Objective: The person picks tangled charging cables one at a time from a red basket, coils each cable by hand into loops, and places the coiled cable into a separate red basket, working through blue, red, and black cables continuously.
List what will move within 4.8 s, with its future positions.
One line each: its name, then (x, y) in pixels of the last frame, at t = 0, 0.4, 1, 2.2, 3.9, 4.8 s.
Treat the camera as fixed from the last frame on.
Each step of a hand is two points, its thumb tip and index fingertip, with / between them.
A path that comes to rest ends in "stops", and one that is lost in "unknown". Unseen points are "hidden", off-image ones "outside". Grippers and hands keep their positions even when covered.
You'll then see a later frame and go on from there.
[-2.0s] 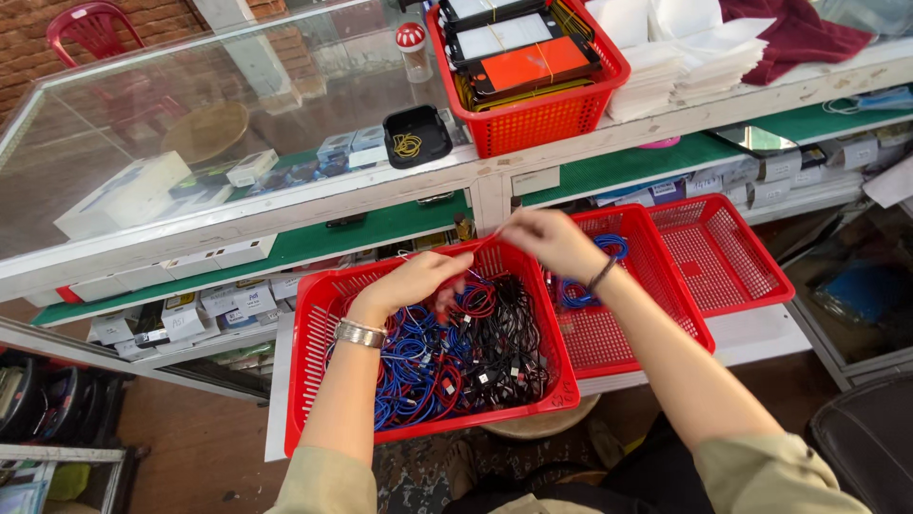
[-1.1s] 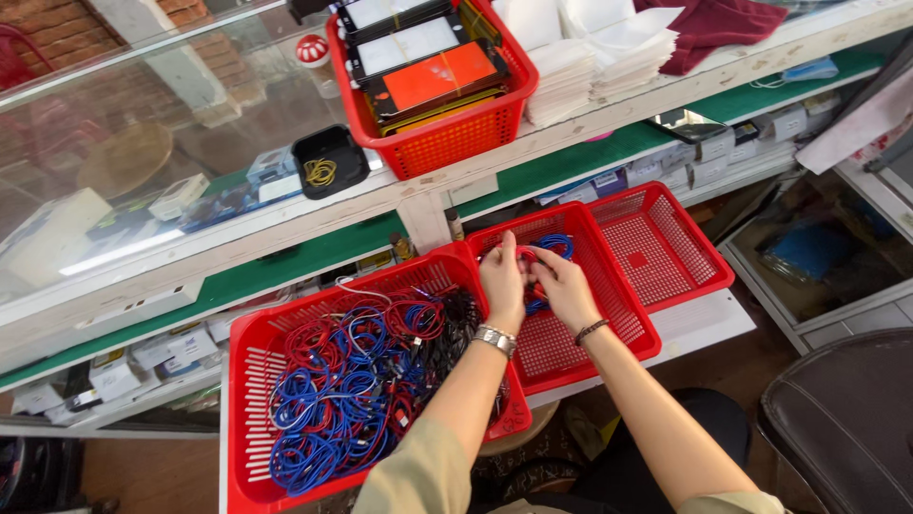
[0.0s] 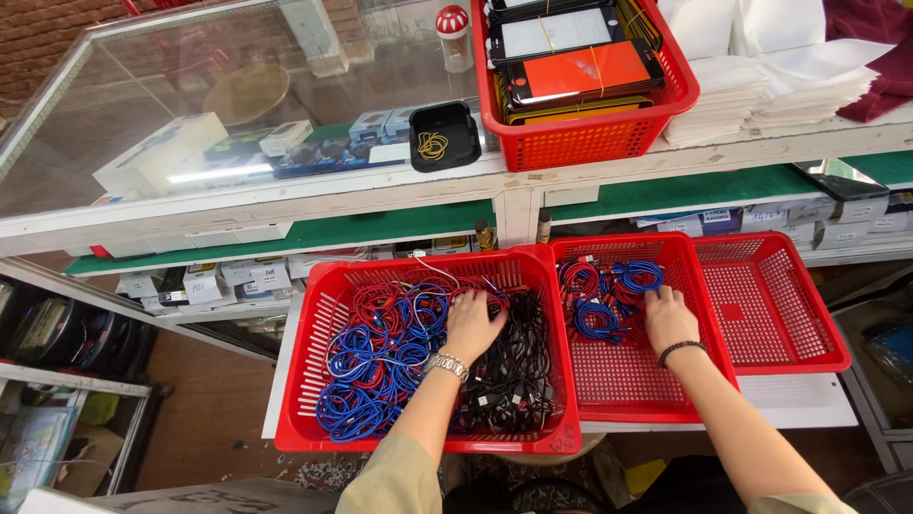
red charging cable: (646, 308) (649, 315) (654, 327) stops
red charging cable: (485, 296) (460, 297) (471, 294) (539, 309) (449, 232) (433, 227)
left hand: (506, 308)/(486, 294) (458, 244)/(464, 256) (481, 293)/(488, 306) (390, 314)/(389, 322) (462, 249)/(465, 285) (451, 305)/(451, 315)
right hand: (648, 303)/(648, 294) (548, 279)/(545, 273) (496, 289)/(504, 308) (577, 250)/(589, 265) (495, 295)/(486, 269) (482, 252)/(476, 277)

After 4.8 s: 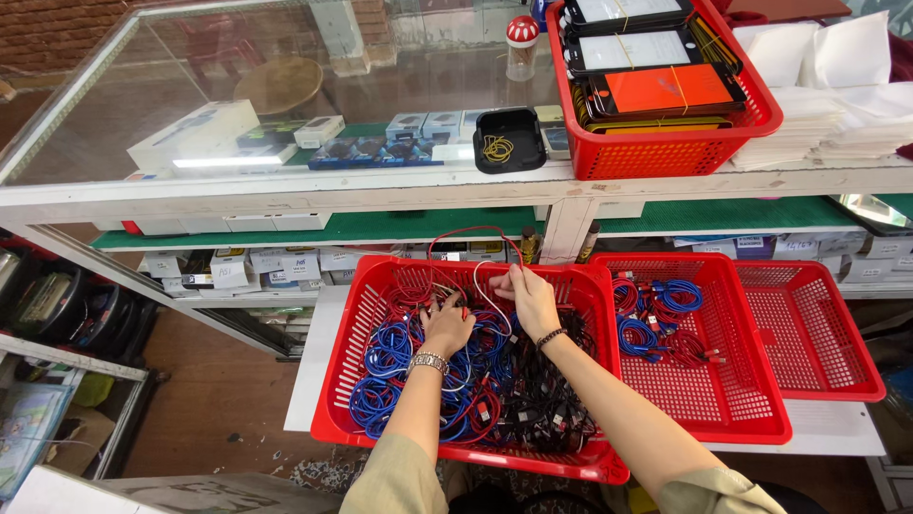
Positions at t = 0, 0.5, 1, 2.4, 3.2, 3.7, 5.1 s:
red charging cable: (478, 233) (457, 246) (490, 282) (455, 241) (523, 246) (519, 239) (469, 247)
left hand: (475, 312)/(472, 322) (468, 327)/(465, 335) (481, 308)/(477, 311) (449, 204)/(464, 208) (482, 224)/(502, 242) (481, 219)/(504, 223) (493, 250)/(482, 261)
right hand: (515, 261)/(505, 285) (486, 271)/(482, 294) (504, 260)/(499, 289) (466, 322)/(455, 340) (525, 280)/(524, 281) (509, 313)/(493, 330) (491, 326)/(480, 329)

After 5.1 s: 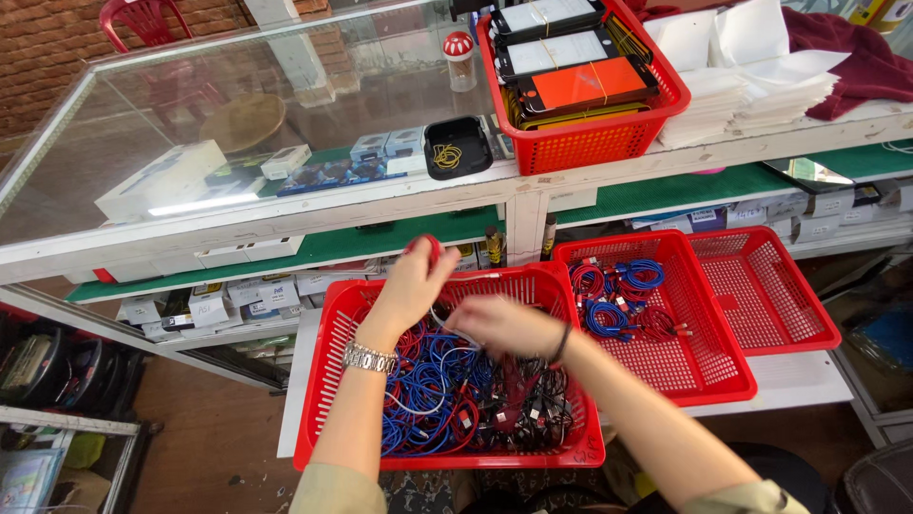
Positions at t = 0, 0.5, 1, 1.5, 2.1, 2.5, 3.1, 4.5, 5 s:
red charging cable: (428, 251) (428, 243) (457, 269) (581, 282) (655, 319) (658, 316) stops
blue charging cable: hidden hidden hidden hidden hidden hidden (383, 348) (397, 201) (491, 278)
left hand: (456, 252)/(448, 264) (464, 254)/(447, 254) (471, 262)/(453, 292) (569, 258)/(572, 278) (661, 344)/(664, 343) (646, 336)/(654, 322) (397, 347)/(379, 353) (305, 217)/(333, 215) (452, 259)/(472, 255)
right hand: (464, 325)/(456, 330) (459, 349)/(448, 352) (487, 315)/(477, 317) (584, 292)/(577, 273) (650, 308)/(644, 301) (651, 300)/(655, 285) (482, 298)/(483, 294) (474, 218)/(470, 243) (512, 287)/(495, 294)

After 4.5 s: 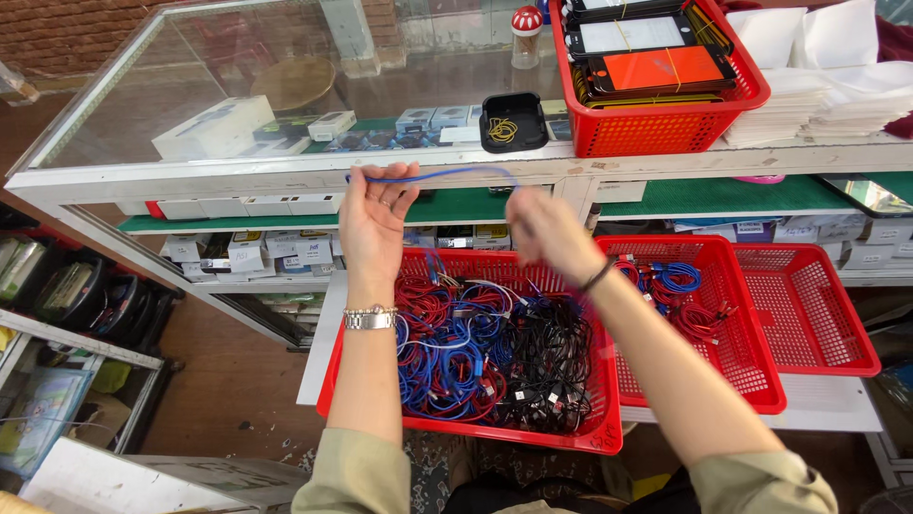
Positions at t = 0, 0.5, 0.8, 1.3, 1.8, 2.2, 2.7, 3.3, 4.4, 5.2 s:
blue charging cable: (449, 173) (528, 264) (535, 265) (531, 258) (522, 239) (517, 248) (530, 242) (505, 253) (474, 224) (484, 232)
left hand: (358, 177)/(385, 179) (491, 240)/(510, 239) (481, 240)/(480, 277) (529, 264)/(526, 258) (475, 247)/(484, 249) (503, 227)/(520, 228) (531, 274)/(524, 260) (492, 228)/(503, 248) (441, 214)/(453, 229) (504, 268)/(495, 255)
right hand: (522, 200)/(514, 226) (549, 275)/(531, 280) (569, 238)/(553, 246) (547, 272)/(533, 287) (566, 225)/(558, 238) (586, 204)/(574, 218) (593, 169)/(584, 178) (546, 251)/(539, 247) (533, 254)/(524, 273) (612, 253)/(608, 271)

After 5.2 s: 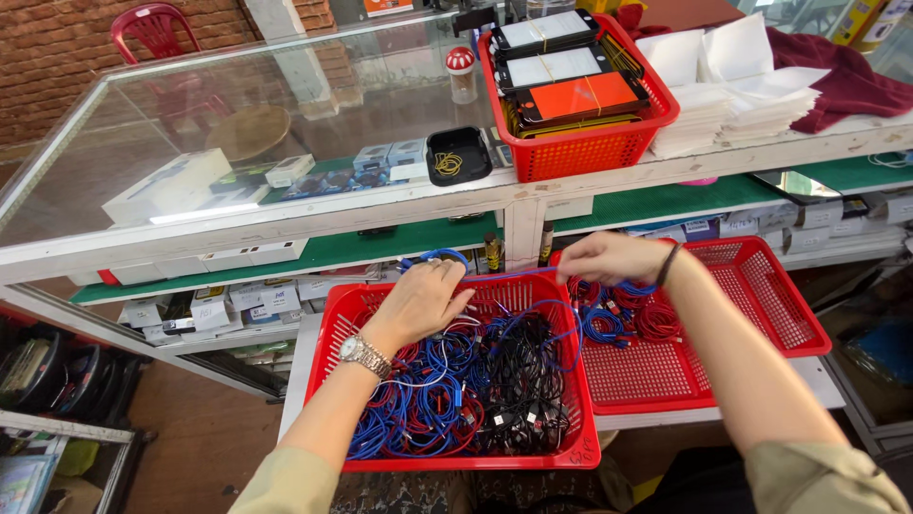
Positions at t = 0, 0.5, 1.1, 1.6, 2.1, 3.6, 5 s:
blue charging cable: (439, 261) (446, 289) (475, 283) (393, 234) (435, 276) (562, 271) (635, 323)
left hand: (463, 294)/(452, 282) (429, 278)/(425, 300) (481, 273)/(466, 297) (355, 196)/(365, 200) (448, 256)/(443, 280) (562, 254)/(568, 278) (643, 340)/(643, 326)
right hand: (563, 267)/(563, 285) (682, 218)/(671, 233) (611, 242)/(602, 255) (617, 270)/(600, 274) (616, 266)/(607, 278) (580, 309)/(568, 292) (643, 314)/(636, 298)

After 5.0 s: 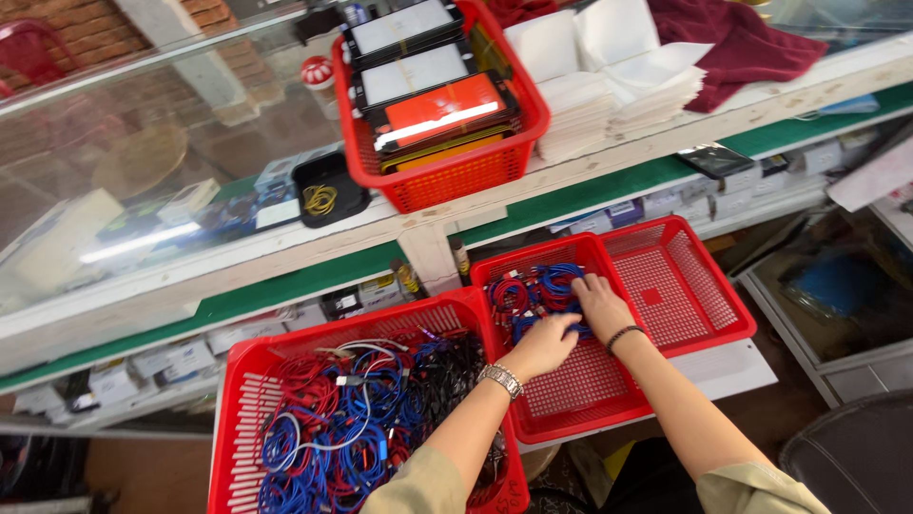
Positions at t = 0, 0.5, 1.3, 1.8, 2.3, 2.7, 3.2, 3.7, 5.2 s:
blue charging cable: hidden hidden (375, 357) (362, 265) (353, 269) (401, 298) (454, 266) (432, 267) (369, 270)
left hand: (579, 330)/(581, 314) (353, 340)/(345, 346) (317, 358)/(303, 350) (331, 248)/(351, 260) (266, 256)/(311, 284) (393, 289)/(395, 263) (433, 277)/(440, 281) (410, 290)/(389, 244) (369, 253)/(391, 260)
right hand: (581, 300)/(573, 284) (520, 269)/(520, 260) (380, 340)/(366, 316) (368, 304)/(369, 294) (407, 263)/(405, 281) (401, 268)/(403, 292) (460, 174)/(463, 201) (452, 235)/(461, 250) (415, 339)/(428, 323)

